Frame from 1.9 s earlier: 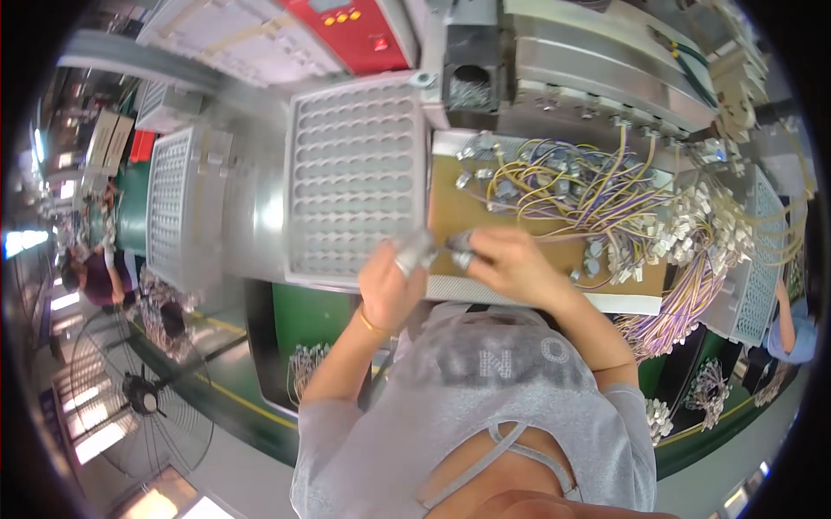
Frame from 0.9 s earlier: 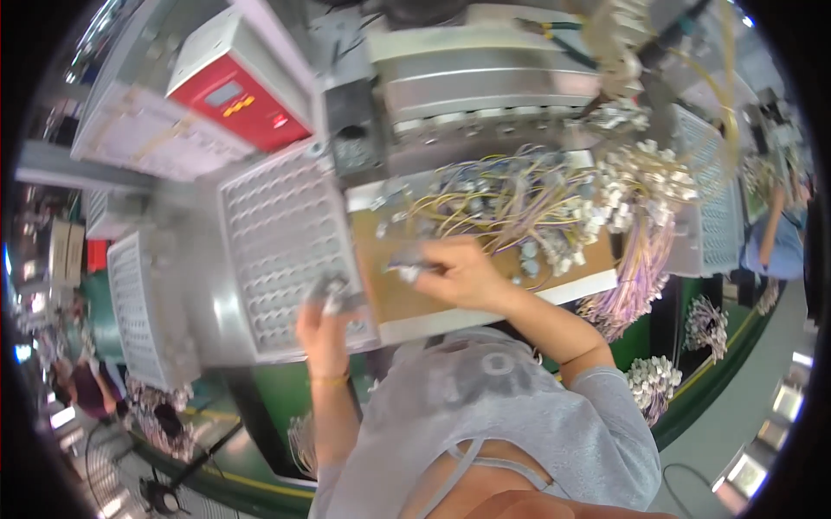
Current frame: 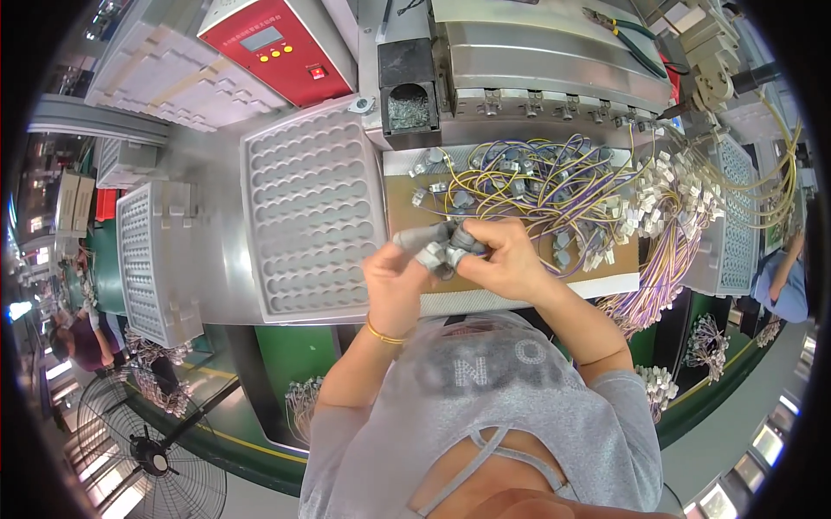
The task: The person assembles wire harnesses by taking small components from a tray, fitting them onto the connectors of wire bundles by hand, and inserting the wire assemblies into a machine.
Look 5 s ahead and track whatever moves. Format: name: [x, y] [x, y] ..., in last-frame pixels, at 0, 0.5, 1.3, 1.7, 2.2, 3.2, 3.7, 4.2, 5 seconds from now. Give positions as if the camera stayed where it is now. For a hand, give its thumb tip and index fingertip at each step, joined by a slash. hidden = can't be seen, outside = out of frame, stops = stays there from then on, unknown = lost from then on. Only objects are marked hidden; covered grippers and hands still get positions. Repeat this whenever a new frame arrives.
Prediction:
small round grey component: [443, 249] [434, 219] [404, 226] hidden hidden hidden [594, 237] [597, 248] hidden
left hand: [434, 251]/[437, 230] [429, 233]/[434, 197] [415, 230]/[419, 212] [387, 246]/[381, 231] [398, 245]/[392, 230] [589, 253]/[594, 223] [622, 245]/[622, 226] [633, 268]/[630, 212] [685, 172]/[700, 158]
right hand: [457, 259]/[466, 255] [509, 159]/[506, 157] [600, 175]/[598, 175] [686, 120]/[689, 118] [661, 120]/[661, 118] [699, 184]/[695, 168] [634, 270]/[639, 241] [651, 270]/[652, 254] [702, 251]/[701, 245]

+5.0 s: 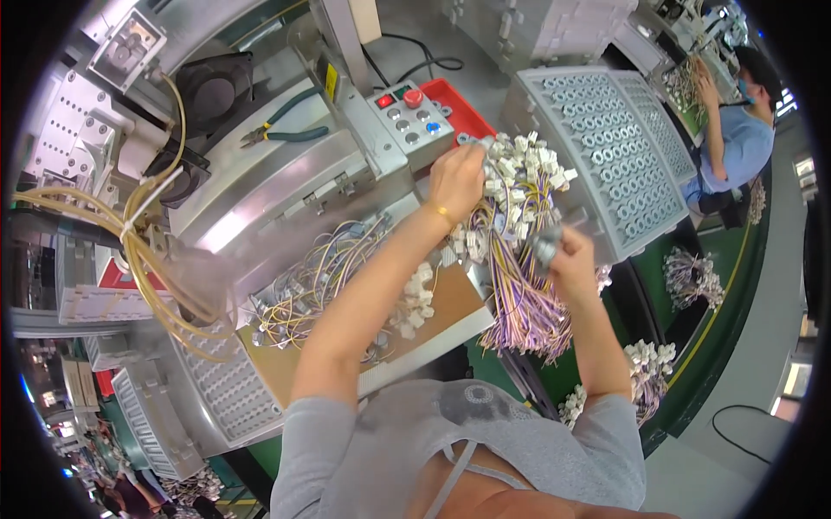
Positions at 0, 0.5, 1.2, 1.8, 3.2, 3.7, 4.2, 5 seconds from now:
left hand: [476, 170]/[483, 141] [386, 349]/[384, 332] [199, 314]/[190, 293] [254, 419]/[239, 414] [289, 406]/[258, 375] [285, 404]/[259, 377] [282, 405]/[253, 380] [283, 403]/[252, 376]
right hand: [536, 246]/[536, 237] [476, 317]/[470, 305] [432, 235]/[429, 218] [440, 128]/[455, 119] [292, 409]/[277, 397] [294, 402]/[281, 391] [293, 398]/[278, 389] [291, 398]/[272, 389]

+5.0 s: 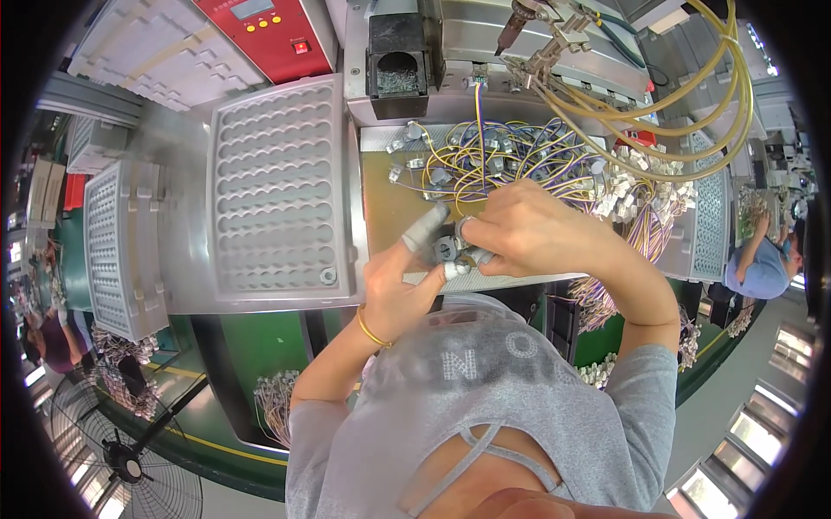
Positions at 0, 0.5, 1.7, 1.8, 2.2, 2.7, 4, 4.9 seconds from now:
small round grey component: [445, 248] [444, 240] [447, 240] [447, 240] [445, 244] [442, 239] [441, 238] [375, 198]
left hand: [450, 263]/[436, 209] [454, 260]/[435, 206] [451, 263]/[442, 218] [452, 263]/[442, 219] [454, 263]/[439, 214] [439, 252]/[437, 218] [432, 247]/[436, 221] [390, 208]/[381, 183]
right hand: [492, 258]/[496, 237] [486, 254]/[492, 235] [483, 256]/[498, 236] [483, 257]/[498, 237] [486, 263]/[489, 239] [479, 263]/[479, 245] [454, 230]/[436, 211] [508, 174]/[503, 148]

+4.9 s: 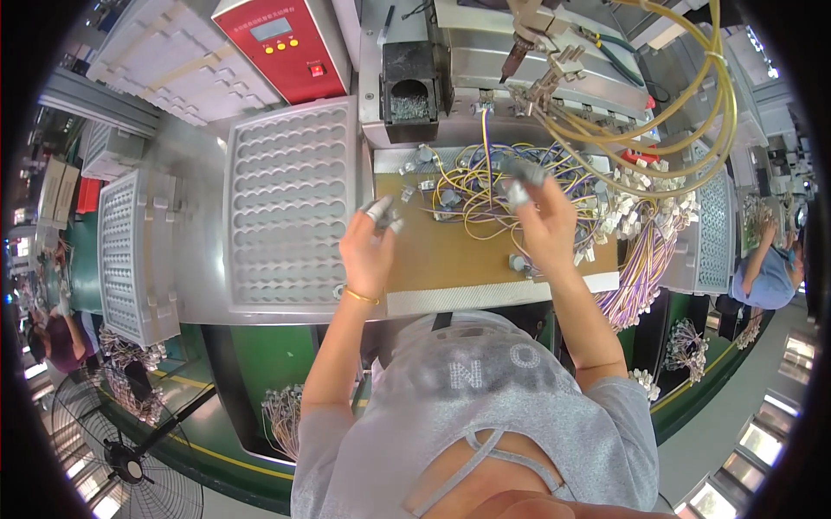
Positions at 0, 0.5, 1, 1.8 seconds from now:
small round grey component: [340, 292] [340, 292] [363, 292] [402, 216]
yellow and purple wire harness: [487, 148] [496, 177] hidden hidden
left hand: [402, 228]/[394, 204] [324, 293]/[311, 281] [356, 292]/[336, 292] [508, 251]/[511, 244]
right hand: [513, 195]/[508, 170] [518, 172]/[513, 164] [525, 273]/[535, 257] [621, 160]/[617, 158]

